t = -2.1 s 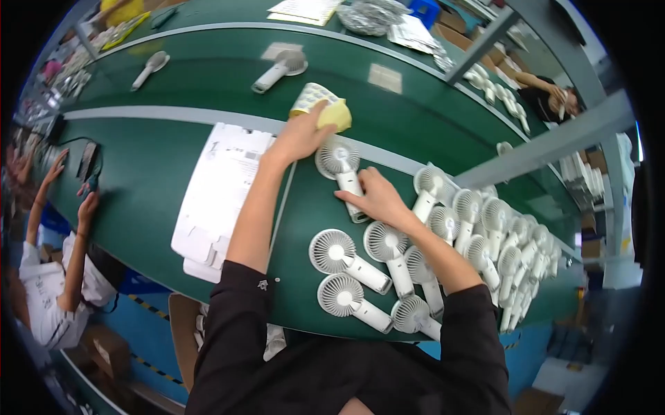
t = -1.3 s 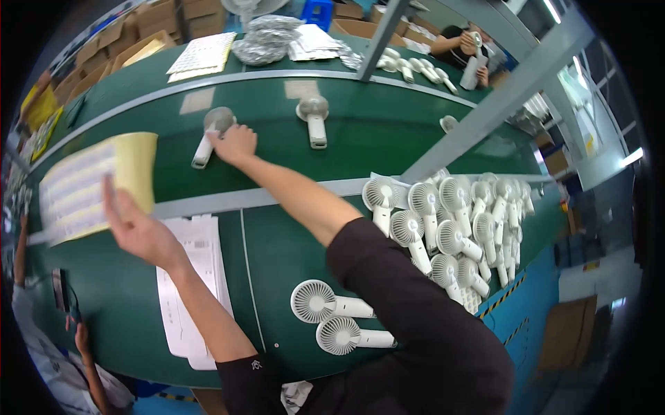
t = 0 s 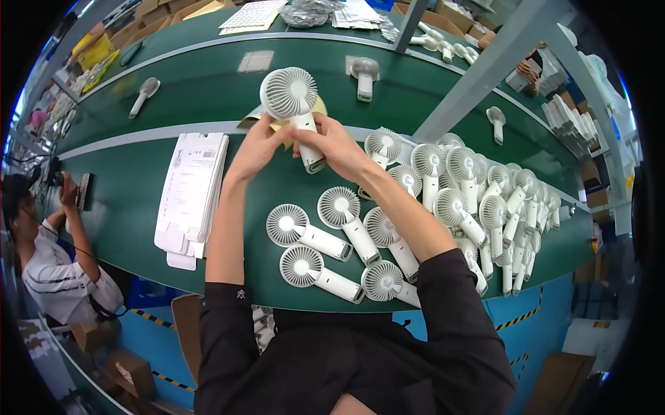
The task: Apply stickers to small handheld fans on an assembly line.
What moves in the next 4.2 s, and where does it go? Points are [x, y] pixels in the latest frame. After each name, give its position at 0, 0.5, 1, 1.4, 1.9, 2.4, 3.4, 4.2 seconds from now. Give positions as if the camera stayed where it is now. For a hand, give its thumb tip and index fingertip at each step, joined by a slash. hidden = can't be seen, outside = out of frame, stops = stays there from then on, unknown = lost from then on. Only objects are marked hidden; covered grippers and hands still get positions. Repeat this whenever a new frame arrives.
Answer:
yellow sticker sheet: [272, 116] [312, 100] [300, 88] [307, 87] [268, 71] [224, 90] [251, 111] [245, 117]
white handheld fan: [297, 112] [284, 113] [265, 96] [265, 99] [270, 108] [278, 117] [280, 160] [280, 160]
left hand: [293, 122]/[292, 110] [302, 126]/[304, 121] [290, 109]/[294, 110] [281, 110]/[283, 98] [247, 91]/[253, 87] [213, 93]/[210, 82] [254, 116]/[255, 105] [275, 139]/[258, 121]
right hand: [294, 128]/[292, 126] [289, 142]/[286, 143] [272, 128]/[275, 123] [269, 134]/[281, 120] [272, 127]/[274, 129] [279, 132]/[278, 136] [262, 118]/[259, 108] [284, 142]/[290, 140]

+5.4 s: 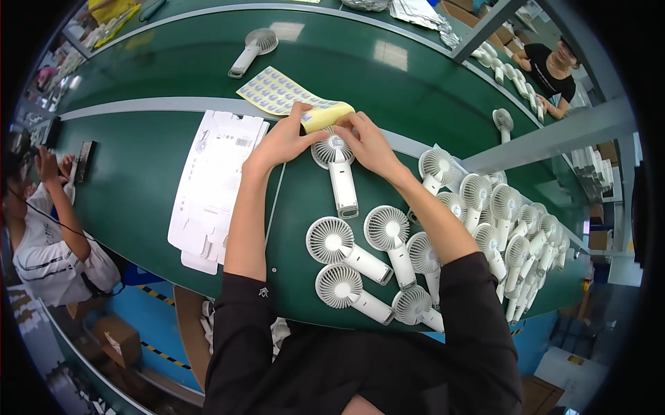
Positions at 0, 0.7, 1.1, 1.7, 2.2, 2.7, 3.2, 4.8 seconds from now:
yellow sticker sheet: [295, 101] [283, 87] [229, 94] [247, 88] [288, 80] [378, 105] [381, 100] [219, 206]
white handheld fan: [338, 168] [373, 60] [454, 138] stops
white handheld fan: [253, 50] [253, 50] [274, 48] [303, 52] [379, 84] [372, 111] [352, 110] hidden
left hand: [326, 133]/[309, 110] [251, 72]/[261, 71] [177, 82]/[205, 89] [211, 73]/[222, 75] [281, 87]/[291, 76] [353, 119]/[349, 116] [338, 117]/[347, 89] [193, 215]/[172, 172]
right hand: [332, 135]/[339, 122] [368, 69]/[386, 51] [269, 57]/[292, 64] [297, 69]/[302, 72] [347, 102]/[339, 100] [349, 135]/[334, 122] [330, 145]/[324, 127] [335, 237]/[359, 218]

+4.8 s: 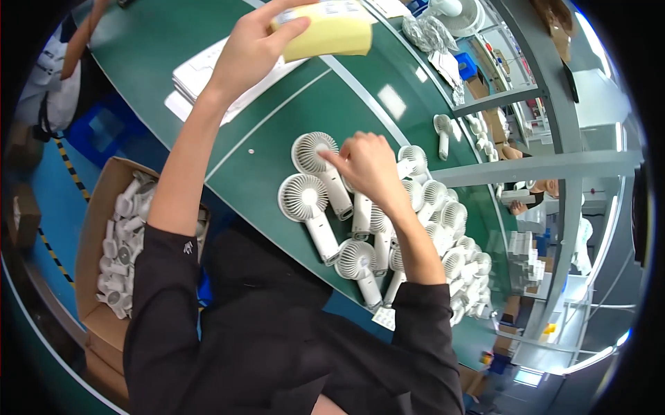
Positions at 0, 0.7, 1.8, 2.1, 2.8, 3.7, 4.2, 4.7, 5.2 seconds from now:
yellow sticker sheet: [327, 28] [388, 11] [415, 82] [423, 82] [383, 51] [381, 57] [377, 49] [363, 39] [363, 36]
white handheld fan: [323, 168] [375, 100] [398, 73] [401, 69] [403, 68] [407, 67] [409, 72] [399, 72] [376, 84]
left hand: [307, 17]/outside [365, 5]/outside [409, 92]/[407, 94] [413, 84]/[405, 91] [415, 77]/[406, 88] [379, 43]/[385, 56] [374, 43]/[378, 48] [357, 31]/[361, 23] [359, 33]/[358, 21]
right hand: [322, 158]/[347, 157] [366, 104]/[359, 118] [394, 96]/[380, 103] [386, 89]/[382, 87] [389, 87]/[391, 84] [397, 82]/[395, 85] [394, 85]/[393, 88] [386, 81]/[386, 87] [364, 94]/[365, 100]

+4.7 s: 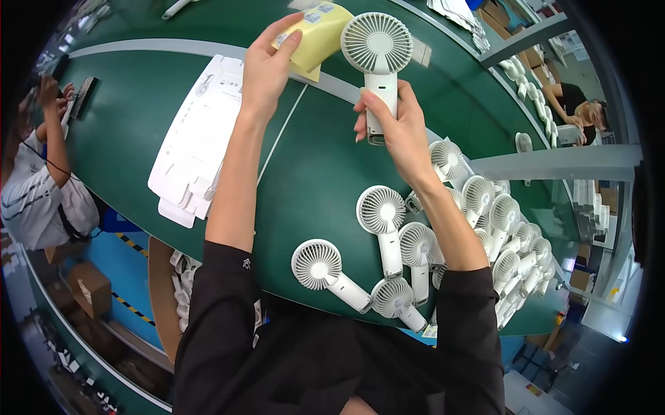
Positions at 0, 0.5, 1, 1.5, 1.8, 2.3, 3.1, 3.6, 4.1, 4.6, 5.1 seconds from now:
yellow sticker sheet: [315, 36] [314, 32] [323, 51] [339, 67] [326, 68] [324, 70] [321, 69] [316, 62] [298, 54] [297, 50] [224, 13]
white handheld fan: [379, 67] [359, 90] [326, 135] [326, 135] [326, 135] [326, 135] [326, 135] [326, 135] [326, 135] [324, 128] [460, 54]
left hand: [300, 32]/[303, 16] [304, 33]/[299, 14] [315, 50]/[320, 38] [337, 60]/[337, 50] [337, 77]/[326, 58] [309, 63]/[307, 43] [309, 59]/[305, 51] [309, 59]/[303, 52] [319, 64]/[313, 53] [307, 59]/[302, 48] [190, 24]/[187, 11]
right hand: [365, 90]/[373, 89] [348, 112]/[356, 109] [362, 89]/[368, 75] [354, 61]/[358, 56] [341, 108]/[342, 106] [341, 114]/[344, 111] [337, 116]/[342, 113] [336, 115]/[345, 110] [346, 107]/[349, 101] [335, 154]/[357, 105] [316, 23]/[325, 29]

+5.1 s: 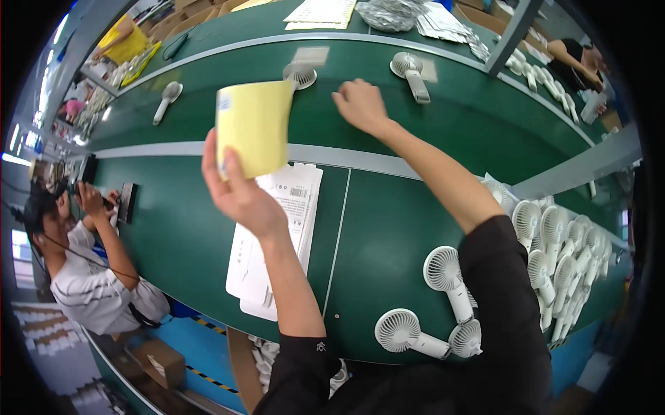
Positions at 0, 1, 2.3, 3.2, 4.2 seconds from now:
yellow sticker sheet: [255, 127] [270, 123] [367, 134] [355, 140] [362, 140]
white handheld fan: [299, 77] [361, 97] [389, 203] [391, 212] [391, 212]
left hand: [227, 148]/[216, 130] [244, 136]/[231, 120] [352, 147]/[346, 129] [371, 169]/[359, 146] [378, 167]/[369, 149]
right hand: [336, 95]/[346, 98] [352, 112]/[354, 108] [388, 222]/[404, 219] [381, 179]/[385, 175] unknown

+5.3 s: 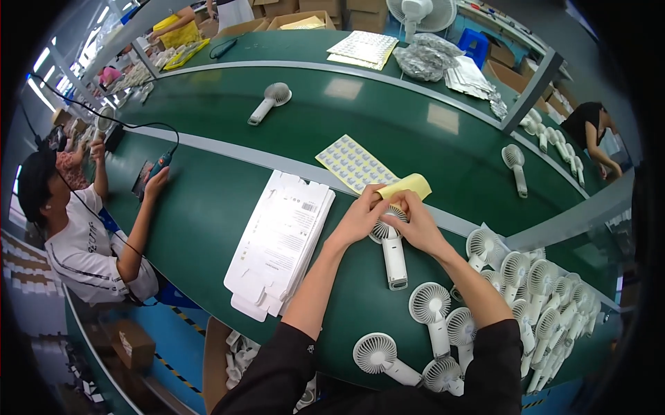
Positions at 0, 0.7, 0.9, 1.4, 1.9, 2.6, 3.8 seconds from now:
yellow sticker sheet: [372, 174] [377, 169] [369, 167] [376, 180] [382, 173] [382, 188] [415, 177]
white handheld fan: [391, 242] [392, 225] [414, 203] [455, 158] stops
white handheld fan: [271, 102] [271, 102] [271, 102] [271, 102] [308, 100] [413, 141] [413, 217]
left hand: [387, 202]/[386, 187] [377, 180]/[374, 174] [355, 172]/[357, 165] [382, 196]/[386, 188] [391, 207]/[393, 201] [383, 203]/[388, 196] [408, 202]/[410, 189]
right hand: [384, 219]/[394, 201] [389, 239]/[406, 227] [407, 206]/[419, 201] [363, 124]/[367, 124] [287, 112]/[311, 110] [392, 151]/[394, 151] [393, 219]/[387, 216]

